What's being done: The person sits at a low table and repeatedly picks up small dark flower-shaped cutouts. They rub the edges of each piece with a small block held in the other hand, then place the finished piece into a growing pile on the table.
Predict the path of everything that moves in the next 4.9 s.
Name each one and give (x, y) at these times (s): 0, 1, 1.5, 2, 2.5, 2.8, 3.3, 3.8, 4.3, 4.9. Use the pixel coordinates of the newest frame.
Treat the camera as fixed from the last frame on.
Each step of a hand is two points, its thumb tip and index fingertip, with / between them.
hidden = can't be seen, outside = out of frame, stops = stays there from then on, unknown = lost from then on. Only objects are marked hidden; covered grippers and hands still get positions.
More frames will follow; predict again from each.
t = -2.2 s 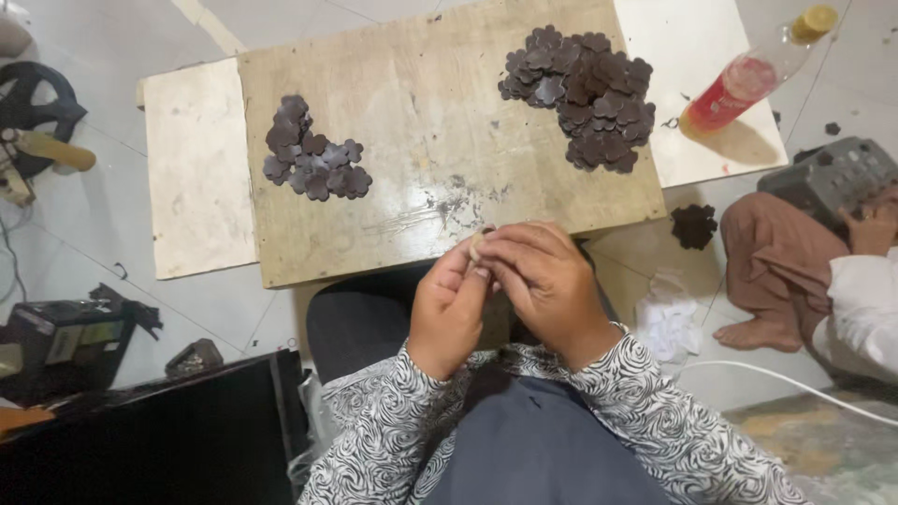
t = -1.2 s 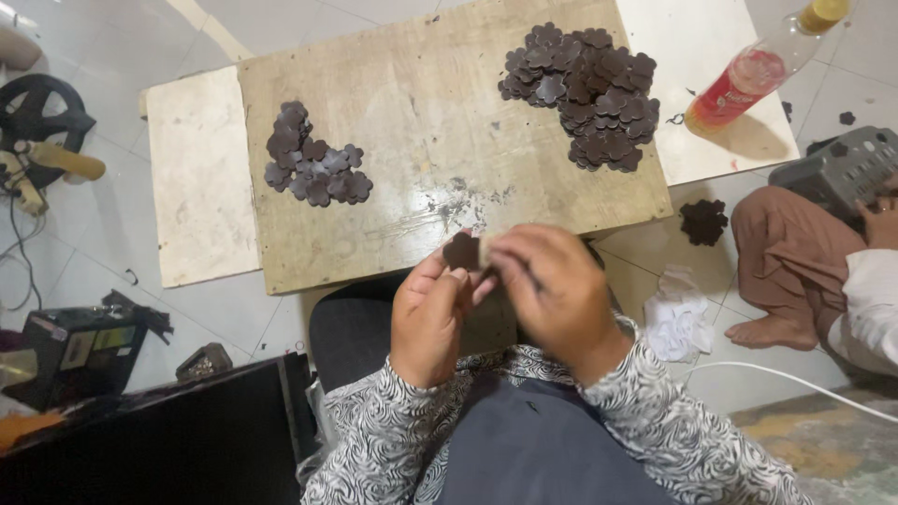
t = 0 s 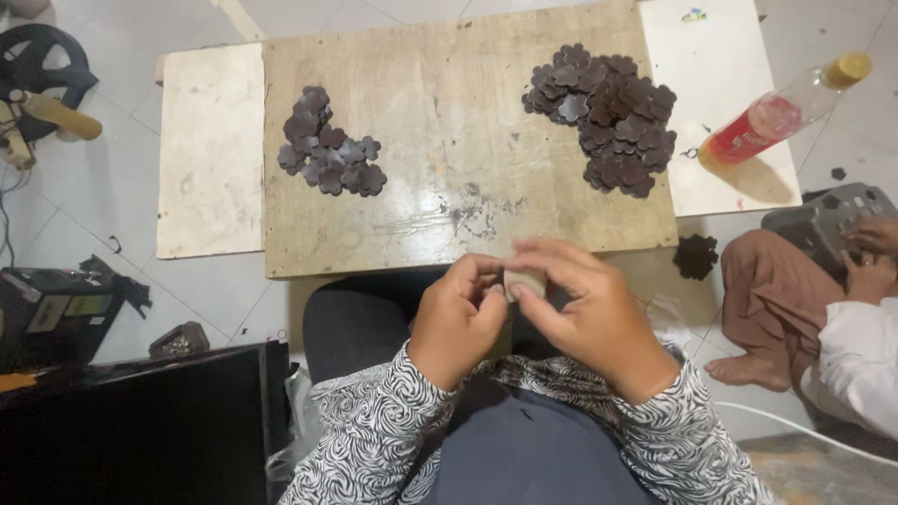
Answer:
small pale yellow sponge block: (523, 282) (516, 264) (509, 260) (547, 255) (517, 266) (520, 266) (504, 268) (528, 263) (506, 286) (494, 265)
dark brown flower-shaped cutout: (498, 279) (504, 257) (503, 260) (502, 266) (510, 268) (512, 274) (508, 258) (501, 263) (501, 256) hidden
left hand: (498, 290)/(505, 270) (502, 268)/(517, 247) (488, 267)/(511, 244) (483, 273)/(502, 247) (501, 279)/(515, 255) (506, 286)/(519, 260) (490, 272)/(504, 239) (478, 267)/(496, 240) (484, 262)/(504, 241) (500, 280)/(520, 259)
right hand: (530, 289)/(524, 263) (527, 266)/(527, 247) (518, 269)/(516, 253) (544, 259)/(548, 240) (527, 273)/(530, 259) (530, 268)/(530, 254) (519, 281)/(520, 267) (534, 263)/(537, 251) (515, 284)/(510, 268) (509, 280)/(508, 261)

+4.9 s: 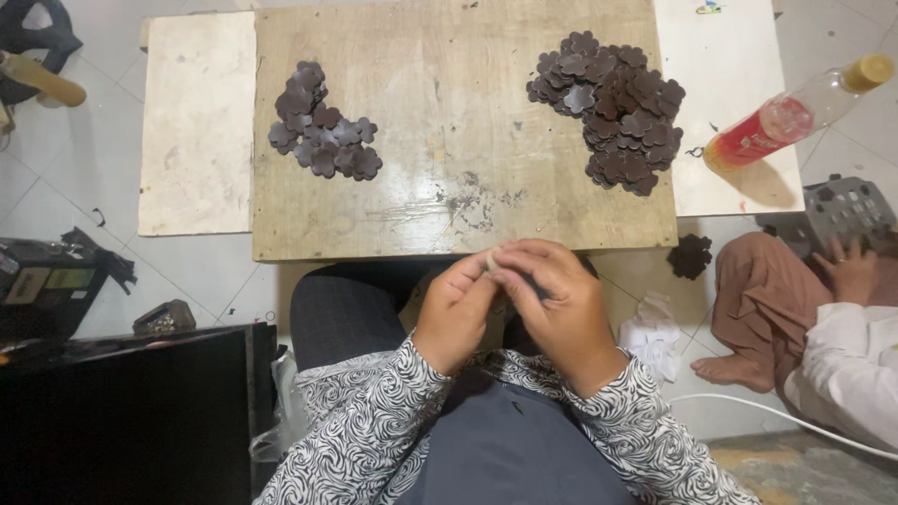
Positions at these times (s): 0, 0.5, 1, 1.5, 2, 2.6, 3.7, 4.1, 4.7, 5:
small pale yellow sponge block: (491, 261) (495, 262) (503, 250) (535, 252) (505, 261) hidden (497, 263) (515, 273) (497, 267) (538, 256)
dark brown flower-shaped cutout: hidden hidden (498, 247) (498, 258) (489, 248) (502, 266) (494, 254) (490, 274) (492, 277) (502, 268)
left hand: (496, 275)/(517, 255) (502, 273)/(524, 253) (496, 269)/(514, 244) (485, 268)/(502, 241) (477, 262)/(494, 237) (493, 274)/(511, 251) (483, 265)/(505, 244) (500, 281)/(504, 256) (501, 282)/(514, 264) (497, 281)/(507, 260)
right hand: (506, 277)/(505, 257) (510, 275)/(514, 260) (507, 276)/(507, 257) (542, 256)/(540, 242) (519, 278)/(515, 263) (523, 258)/(516, 242) (511, 280)/(507, 263) (520, 286)/(523, 262) (510, 277)/(509, 260) (539, 261)/(540, 246)

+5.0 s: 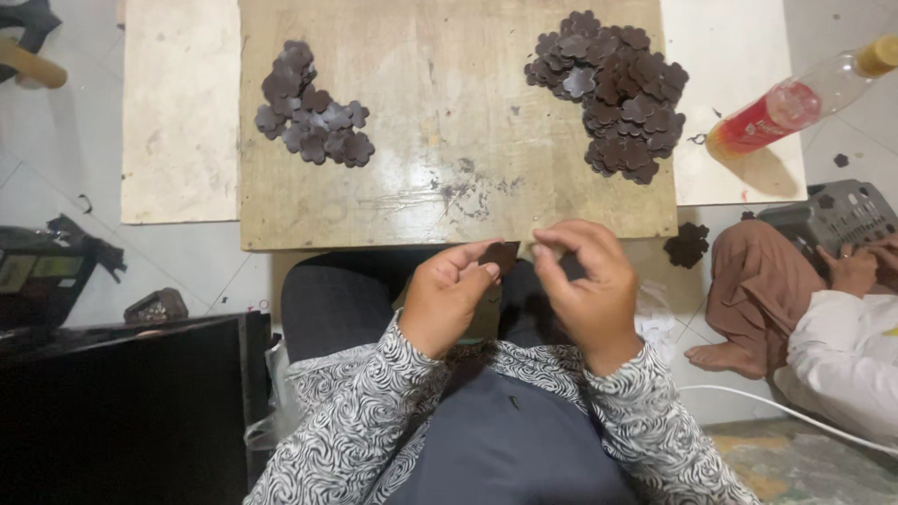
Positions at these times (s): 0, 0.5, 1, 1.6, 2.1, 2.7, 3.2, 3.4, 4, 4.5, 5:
small pale yellow sponge block: (535, 247) (499, 259) (494, 257) (512, 244) (514, 249) (512, 254) (492, 257) (501, 255) (528, 250) (539, 226) (582, 176)
dark brown flower-shaped cutout: (498, 258) (500, 253) (502, 248) (493, 256) (484, 247) (500, 244) (496, 259) (495, 264) (497, 255) (453, 239) (338, 120)
left hand: (493, 272)/(503, 250) (494, 267)/(512, 247) (497, 273)/(511, 244) (473, 250)/(494, 243) (464, 246)/(483, 231) (490, 263)/(504, 240) (499, 271)/(512, 252) (501, 274)/(514, 256) (486, 270)/(498, 243) (448, 241)/(454, 229) (374, 147)/(283, 127)
right hand: (536, 252)/(538, 236) (519, 265)/(517, 249) (508, 267)/(507, 256) (520, 258)/(518, 243) (527, 261)/(523, 245) (509, 269)/(515, 234) (509, 270)/(513, 253) (509, 256)/(508, 241) (533, 251)/(538, 238) (541, 223)/(546, 212) (595, 170)/(591, 166)

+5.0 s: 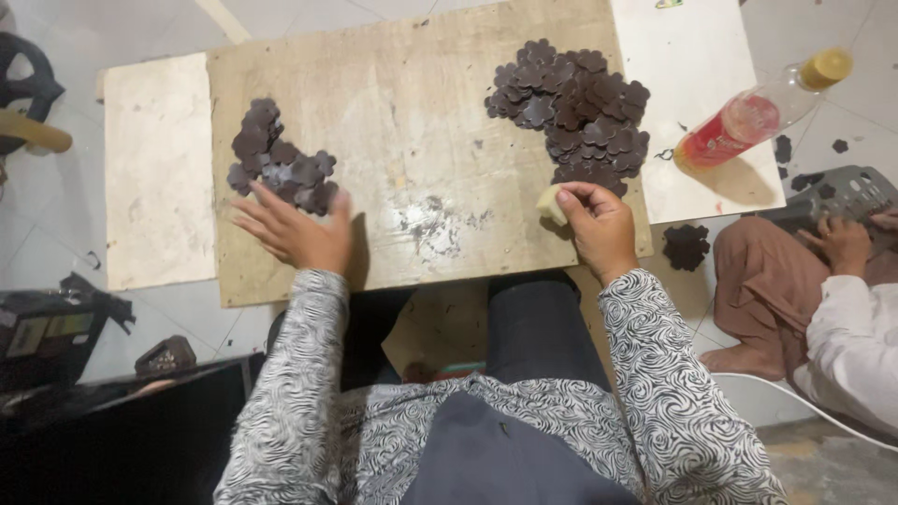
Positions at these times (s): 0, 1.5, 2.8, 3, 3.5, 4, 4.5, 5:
small pale yellow sponge block: (551, 203) (534, 205) (460, 256) (447, 268) (438, 268) (451, 269) (441, 264) (489, 251)
dark brown flower-shaped cutout: hidden (521, 168) (471, 238) (462, 251) (450, 282) (442, 270) (437, 265) (453, 270)
left hand: (341, 195)/(249, 186) (510, 175)/(515, 169) (460, 261)/(471, 238) (445, 276)/(453, 245) (445, 295)/(455, 264) (431, 285)/(440, 248) (429, 278)/(441, 242) (433, 287)/(443, 256)
right hand: (563, 197)/(560, 192) (553, 184)/(564, 168) (468, 282)/(464, 265) (460, 288)/(461, 265) (462, 284)/(456, 269) (462, 283)/(459, 272) (450, 282)/(449, 269) (492, 267)/(499, 242)

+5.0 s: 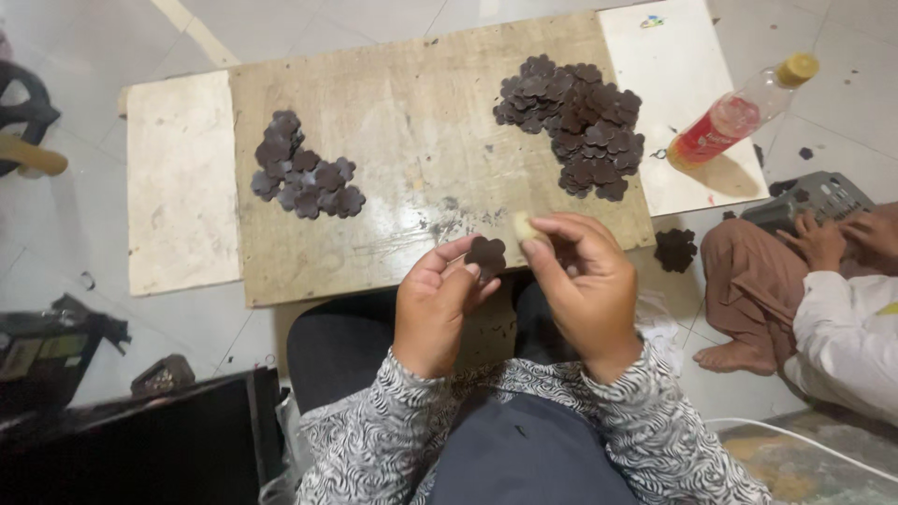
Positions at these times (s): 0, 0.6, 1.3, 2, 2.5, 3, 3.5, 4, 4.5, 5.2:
small pale yellow sponge block: (526, 229) (505, 259) (482, 248) (507, 242) (506, 273) (532, 235) (494, 253) (496, 251) (501, 255) (509, 259)
left hand: (468, 270)/(474, 244) (477, 259)/(489, 238) (488, 272)/(503, 258) (469, 259)/(485, 237) (476, 264)/(494, 243) (474, 262)/(491, 237) (464, 261)/(479, 236) (491, 280)/(500, 246) (487, 279)/(494, 251) (484, 278)/(492, 244)
right hand: (530, 243)/(535, 221) (515, 255)/(514, 240) (506, 273)/(493, 254) (520, 257)/(522, 241) (523, 260)/(525, 248) (538, 238)/(539, 225) (510, 268)/(511, 250) (509, 272)/(508, 254) (502, 264)/(497, 245) (527, 269)/(531, 252)

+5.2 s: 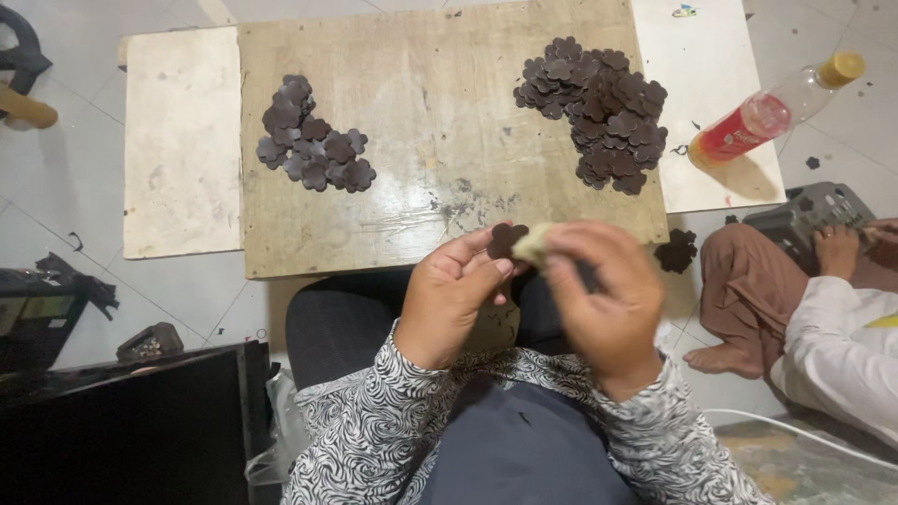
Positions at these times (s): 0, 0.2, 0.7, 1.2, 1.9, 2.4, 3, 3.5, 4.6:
small pale yellow sponge block: (533, 244) (539, 232) (500, 248) (525, 251) (535, 227) (538, 183) (534, 183) (539, 180) (544, 182)
dark brown flower-shaped cutout: (508, 243) (503, 246) (487, 250) (495, 244) (497, 242) (460, 193) (462, 180) stops
left hand: (502, 263)/(512, 228) (494, 263)/(500, 236) (483, 262)/(493, 210) (486, 256)/(492, 210) (486, 249)/(497, 216) (451, 199)/(463, 172) (455, 184)/(464, 157) (457, 175)/(467, 148) (457, 172)/(472, 145)
right hand: (551, 256)/(558, 238) (553, 239)/(550, 223) (512, 274)/(503, 245) (532, 262)/(530, 235) (542, 226)/(539, 213) (548, 176)/(545, 170) (543, 170)/(542, 164) (548, 167)/(547, 161) (556, 164)/(556, 160)

